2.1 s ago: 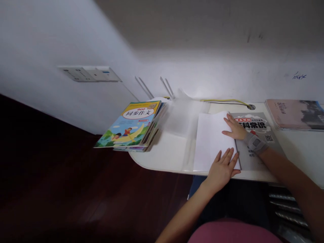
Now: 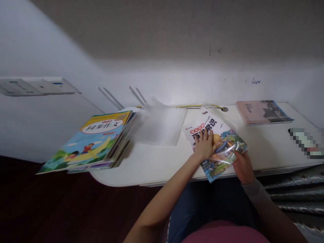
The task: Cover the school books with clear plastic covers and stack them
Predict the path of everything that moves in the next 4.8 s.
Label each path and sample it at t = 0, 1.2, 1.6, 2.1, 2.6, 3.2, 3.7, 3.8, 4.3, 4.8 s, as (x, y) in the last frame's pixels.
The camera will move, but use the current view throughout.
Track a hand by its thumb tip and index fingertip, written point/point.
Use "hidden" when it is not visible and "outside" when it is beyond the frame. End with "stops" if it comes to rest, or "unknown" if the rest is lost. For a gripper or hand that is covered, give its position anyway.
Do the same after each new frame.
white illustrated encyclopedia book with clear cover: (216, 143) (211, 138) (214, 145) (217, 144) (213, 144) stops
left hand: (220, 142)/(211, 130) (198, 116)/(196, 114) (195, 124)/(195, 120) (209, 134)/(203, 125) (198, 131)/(194, 126) (188, 129)/(184, 123) (189, 126)/(188, 123) (189, 126)/(188, 125) (189, 128)/(187, 130) (191, 125)/(189, 127)
right hand: (233, 150)/(232, 139) (232, 125)/(231, 125) (229, 123)/(228, 121) (208, 123)/(210, 117) (212, 133)/(213, 125) (226, 129)/(227, 123) (230, 124)/(229, 123) (233, 122)/(231, 123) (230, 121)/(232, 123) (230, 127)/(231, 127)

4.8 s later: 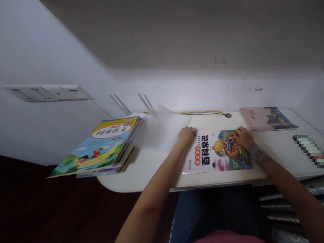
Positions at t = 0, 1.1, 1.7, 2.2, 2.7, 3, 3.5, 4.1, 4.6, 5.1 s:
white illustrated encyclopedia book with clear cover: (218, 151) (228, 126) (250, 121) (265, 118) stops
clear plastic book cover: hidden hidden hidden hidden (166, 132) (163, 136) (164, 136) (192, 109) (209, 151) (201, 151)
left hand: (195, 131)/(193, 133) (204, 132)/(203, 129) unknown
right hand: (234, 133)/(235, 133) (265, 149)/(262, 143) (251, 155)/(247, 152) (252, 157)/(249, 153) (249, 160)/(248, 156) (234, 161)/(233, 156) (223, 164)/(221, 157) (243, 147)/(246, 135) (239, 167)/(233, 159) (223, 168)/(220, 156)

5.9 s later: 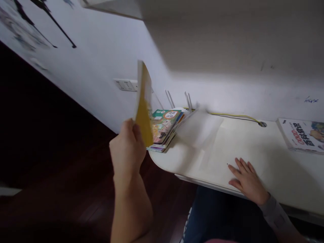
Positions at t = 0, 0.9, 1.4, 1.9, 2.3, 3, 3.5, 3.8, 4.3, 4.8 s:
yellow and blue composition book: hidden (234, 153) (226, 152) (223, 152) (219, 151) (218, 151) (218, 150) (218, 150) (218, 151) (223, 149)
clear plastic book cover: (234, 152) (234, 152) (234, 152) (230, 151) (231, 150) (238, 150) (237, 149) (237, 150) (235, 150) (242, 146)
right hand: (230, 181)/(229, 165) (265, 171)/(261, 161) (261, 171)/(257, 161) (237, 181)/(233, 168) (235, 180)/(232, 166) (235, 179)/(235, 163) (236, 177)/(234, 163) (236, 177)/(234, 164) (237, 177)/(235, 164) (242, 175)/(238, 165)

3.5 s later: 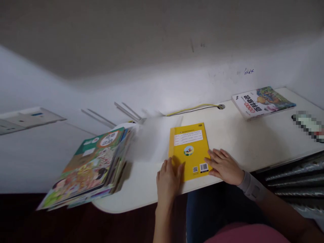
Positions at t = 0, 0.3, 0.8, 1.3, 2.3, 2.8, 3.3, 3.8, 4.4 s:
yellow and blue composition book: (189, 151) (190, 151) (189, 152) (190, 151) (202, 147) stops
clear plastic book cover: (195, 150) (195, 151) (192, 153) (191, 149) (203, 148) stops
left hand: (180, 165)/(170, 159) (179, 167)/(175, 159) (175, 167)/(169, 163) (201, 169)/(194, 149) (229, 166)/(232, 155) (231, 165)/(235, 156) (235, 164)/(236, 155) (230, 140)/(229, 130) (219, 125)/(216, 125)
right hand: (210, 172)/(205, 159) (210, 172)/(205, 160) (211, 172)/(205, 160) (213, 169)/(208, 161) (238, 164)/(235, 150) (238, 163)/(236, 149) (239, 163)/(237, 147) (237, 166)/(234, 152) (237, 165)/(233, 152)

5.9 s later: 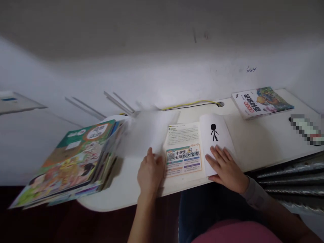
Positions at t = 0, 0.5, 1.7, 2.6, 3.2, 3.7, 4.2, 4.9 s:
yellow and blue composition book: (199, 148) (200, 149) (201, 150) (201, 150) (204, 147) (234, 136) (230, 140) (230, 140)
clear plastic book cover: (195, 148) (196, 150) (196, 151) (195, 150) (195, 149) (214, 123) (190, 148) (190, 151)
left hand: (160, 157)/(153, 150) (157, 159)/(158, 159) (159, 159)/(160, 159) (155, 160)/(156, 160) (156, 157)/(154, 161) (201, 123)/(199, 128) (161, 158)/(156, 149) (221, 163)/(214, 148)
right hand: (212, 176)/(206, 157) (220, 167)/(209, 155) (213, 175)/(213, 153) (207, 157)/(204, 146) (209, 156)/(205, 146) (243, 124)/(227, 125) (244, 141)/(238, 133) (245, 137)/(243, 133)

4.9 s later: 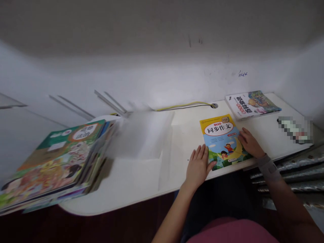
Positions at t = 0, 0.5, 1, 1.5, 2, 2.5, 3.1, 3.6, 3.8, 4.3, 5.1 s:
yellow and blue composition book: (225, 140) (224, 141) (218, 142) (214, 142) (212, 142) (215, 143) (216, 144) (216, 146) (216, 145) (211, 147) (209, 148)
left hand: (215, 162)/(209, 148) (213, 156)/(214, 151) (192, 157)/(189, 147) (182, 160)/(175, 149) (187, 163)/(178, 153) (188, 161)/(176, 152) (188, 161)/(177, 152) (187, 161)/(177, 152) (188, 161)/(177, 152) (186, 162)/(175, 152) (175, 165)/(167, 153)
right hand: (238, 137)/(237, 133) (227, 141)/(219, 132) (195, 148)/(190, 139) (184, 150)/(182, 142) (188, 128)/(188, 116) (190, 129)/(193, 122) (190, 132)/(192, 124) (189, 133)/(192, 126) (188, 132)/(191, 125) (195, 138)/(196, 125) (191, 152)/(193, 138)

